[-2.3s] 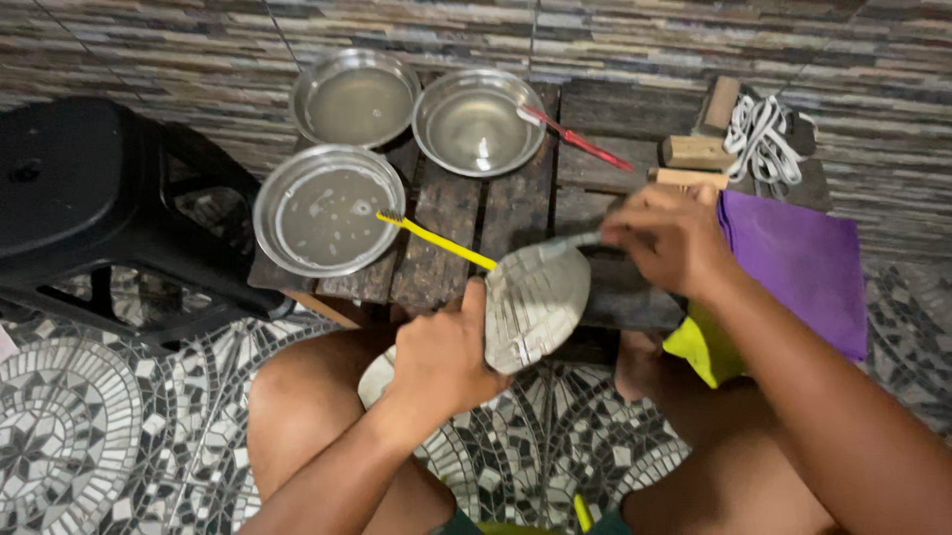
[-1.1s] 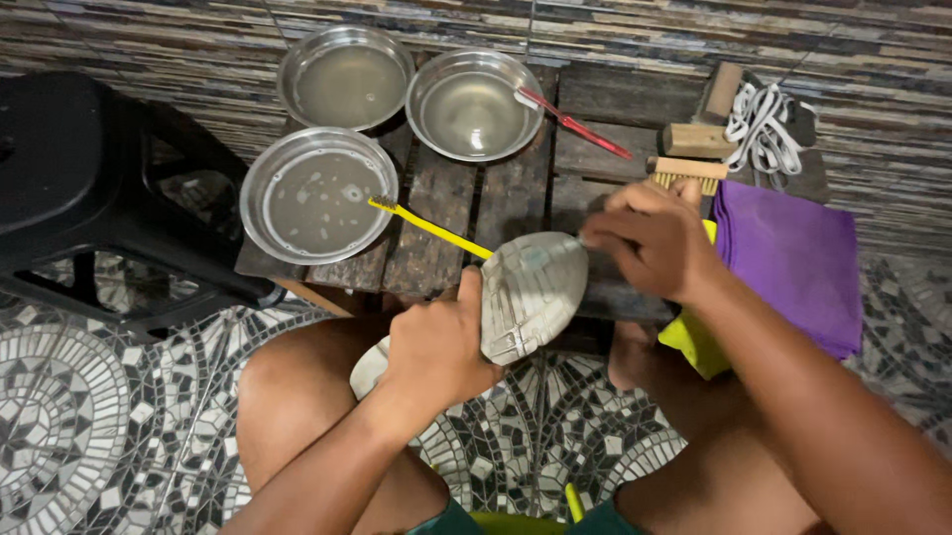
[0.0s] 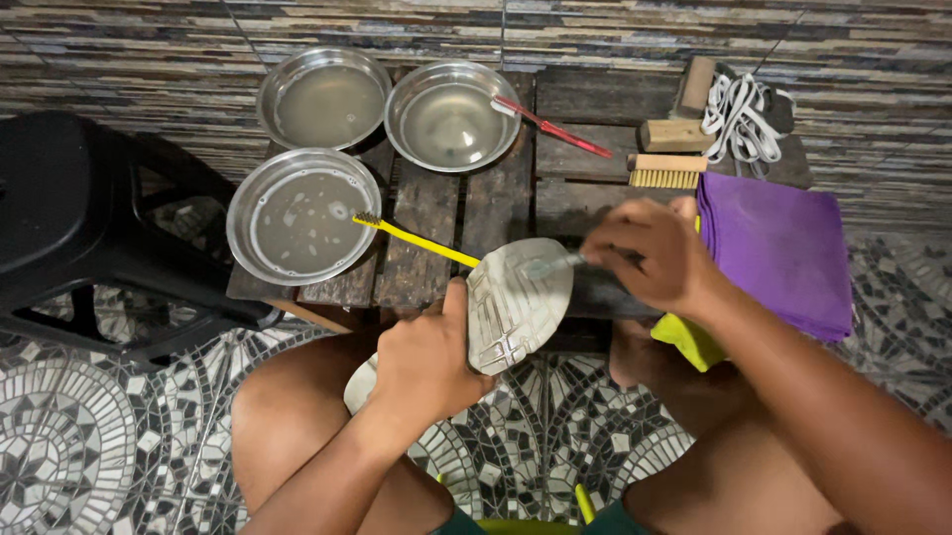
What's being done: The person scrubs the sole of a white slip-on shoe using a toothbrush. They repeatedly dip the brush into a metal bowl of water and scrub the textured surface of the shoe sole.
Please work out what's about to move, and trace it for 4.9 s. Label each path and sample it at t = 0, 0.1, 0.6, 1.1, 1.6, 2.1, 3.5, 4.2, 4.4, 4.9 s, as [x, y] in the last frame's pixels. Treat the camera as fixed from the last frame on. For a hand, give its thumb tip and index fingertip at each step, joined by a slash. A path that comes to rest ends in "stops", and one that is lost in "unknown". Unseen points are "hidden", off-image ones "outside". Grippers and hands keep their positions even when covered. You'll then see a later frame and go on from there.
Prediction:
teal and white toothbrush: [580, 259] [600, 281] [581, 290] [569, 275] [569, 294] [579, 307] [603, 251] [604, 244] [575, 243] [602, 249]
right hand: [593, 253]/[592, 256] [609, 275]/[607, 274] [587, 285]/[588, 284] [579, 272]/[580, 266] [590, 288]/[580, 286] [586, 302]/[580, 299] [616, 255]/[612, 248] [620, 245]/[614, 244] [586, 244]/[585, 236] [615, 258]/[613, 246]

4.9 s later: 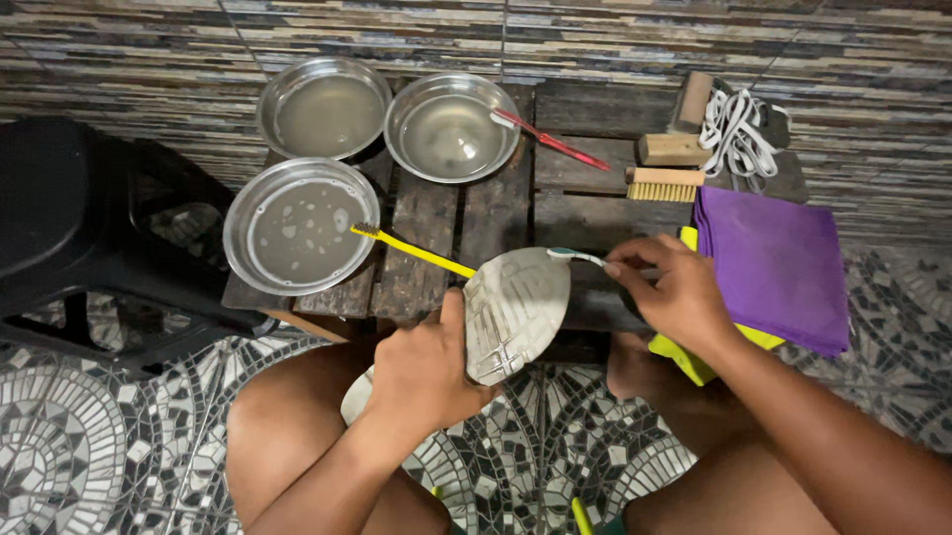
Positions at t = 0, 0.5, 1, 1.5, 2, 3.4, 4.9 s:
teal and white toothbrush: [599, 262] [600, 279] [581, 271] [596, 259] [607, 259] [572, 257] [541, 255]
right hand: [613, 270]/[611, 258] [610, 286]/[607, 276] [599, 273]/[597, 270] [608, 268]/[610, 262] [620, 264]/[619, 257] [586, 259]/[583, 256] [561, 253]/[565, 246]

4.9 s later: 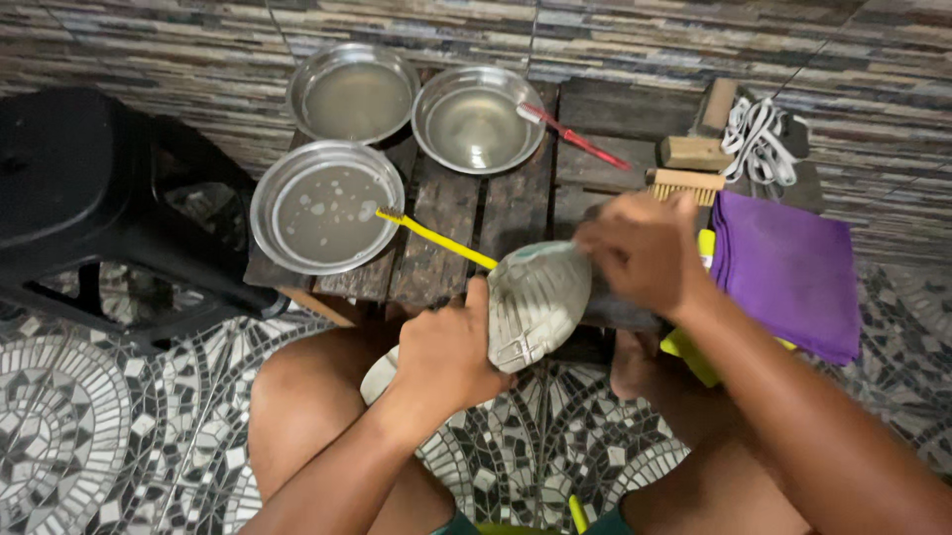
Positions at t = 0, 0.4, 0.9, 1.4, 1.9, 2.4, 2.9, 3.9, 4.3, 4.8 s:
teal and white toothbrush: [565, 247] [579, 253] [580, 286] [585, 296] [590, 291] [612, 281] [615, 292] [578, 283] [560, 268] [572, 237]
right hand: [585, 246]/[589, 239] [591, 251]/[591, 246] [594, 278]/[593, 271] [605, 293]/[601, 287] [605, 282]/[605, 281] [626, 275]/[629, 274] [620, 288]/[620, 289] [596, 278]/[593, 276] [573, 267]/[573, 264] [577, 231]/[578, 226]

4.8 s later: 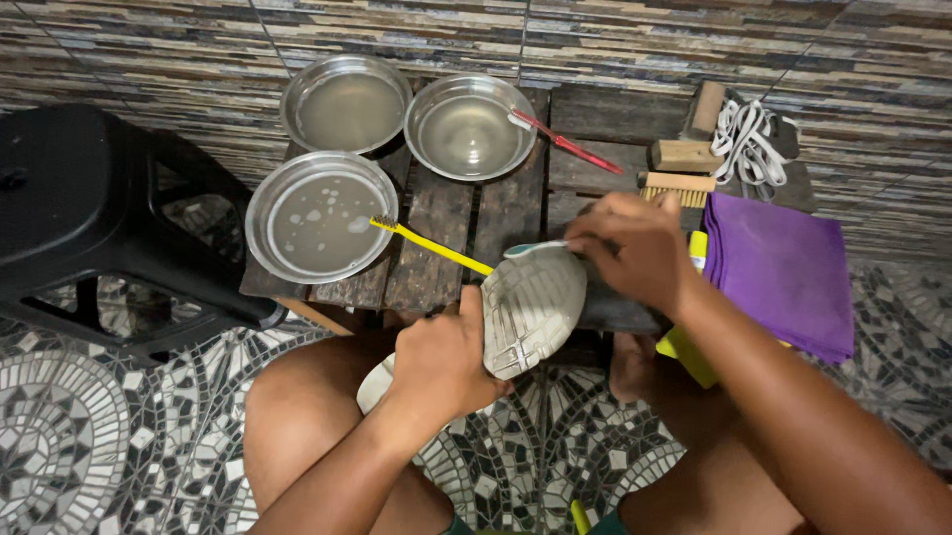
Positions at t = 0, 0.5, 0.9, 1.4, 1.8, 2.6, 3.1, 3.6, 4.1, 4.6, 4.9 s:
teal and white toothbrush: [562, 244] [551, 264] [561, 272] [569, 242] [549, 253] [567, 296] [582, 270] [566, 338] [587, 325] [572, 326] [563, 330]
right hand: [567, 238]/[568, 233] [559, 258]/[561, 251] [576, 266]/[571, 262] [574, 237]/[584, 232] [553, 250]/[565, 244] [575, 293]/[577, 284] [601, 259]/[590, 265] [589, 324]/[568, 329] [610, 308]/[600, 311] [599, 298]/[585, 311] [576, 299]/[567, 305]

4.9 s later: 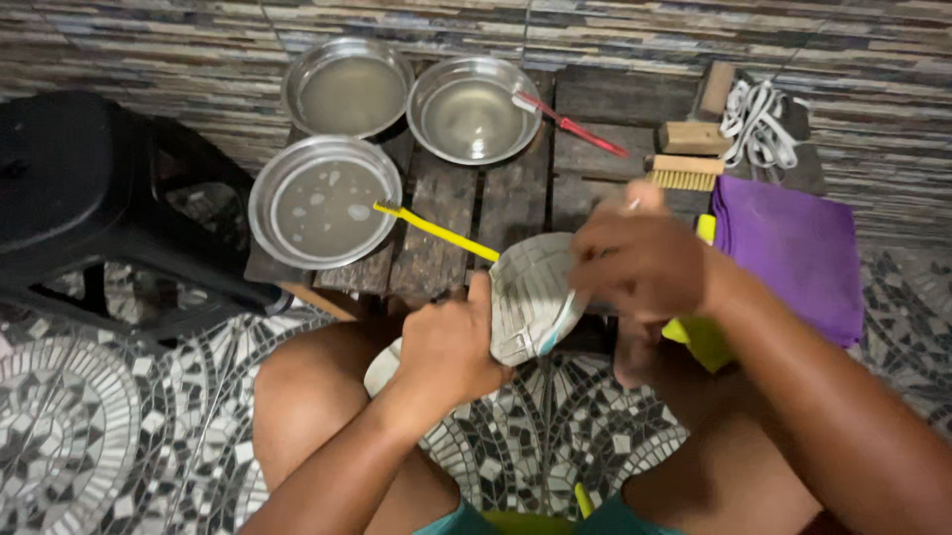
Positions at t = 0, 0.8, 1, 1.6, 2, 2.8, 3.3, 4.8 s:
white slip-on shoe: [516, 308] [516, 305] [514, 304] [495, 296] [495, 295] [499, 297] [497, 298] [504, 294]
teal and white toothbrush: [568, 309] [568, 295] [596, 242] [578, 289] [578, 322] [566, 324] [629, 249] [606, 230]
left hand: [510, 368]/[477, 293] [508, 370]/[474, 287] [510, 369]/[474, 292] [528, 337]/[455, 289] [527, 334]/[456, 288] [527, 338]/[457, 286] [524, 346]/[457, 287] [517, 346]/[467, 293]
right hand: [582, 277]/[572, 283] [588, 273]/[571, 272] [609, 238]/[615, 233] [622, 320]/[596, 307] [604, 366]/[596, 343] [589, 367]/[589, 359] [657, 293]/[655, 270] [627, 238]/[622, 232]

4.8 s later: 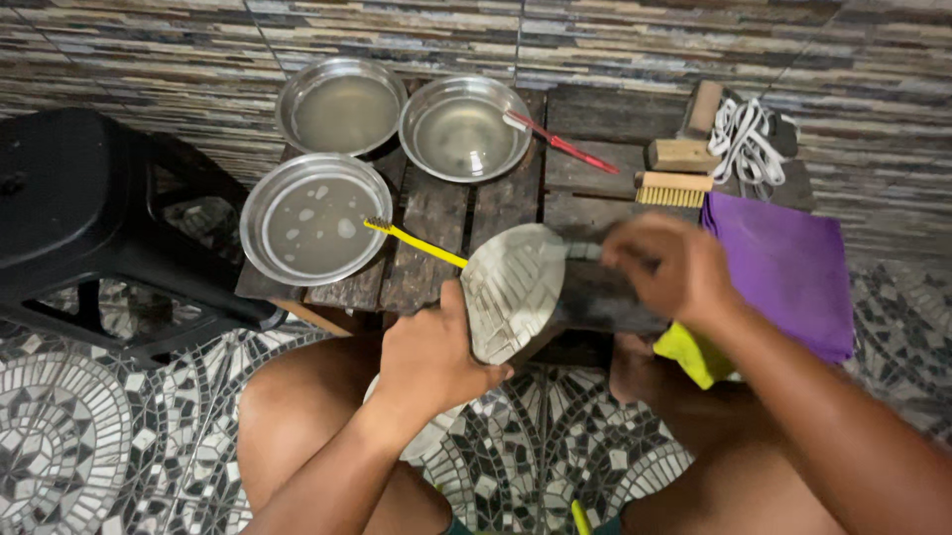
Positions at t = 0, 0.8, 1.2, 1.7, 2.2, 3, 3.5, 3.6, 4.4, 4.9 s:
teal and white toothbrush: [593, 251] [627, 226] [615, 229] [565, 241] [571, 258] [596, 254] [626, 211] [615, 220] [526, 293] [556, 267]
left hand: [505, 367]/[456, 314] [504, 373]/[456, 316] [493, 383]/[451, 294] [503, 388]/[461, 289] stops
right hand: [614, 259]/[610, 253] [638, 233]/[636, 230] [628, 238]/[629, 231] [579, 235]/[570, 227] [576, 258]/[576, 258] [604, 254]/[605, 253] [638, 222]/[636, 210] [596, 247]/[610, 218] [526, 291]/[514, 288] [536, 276]/[525, 276]

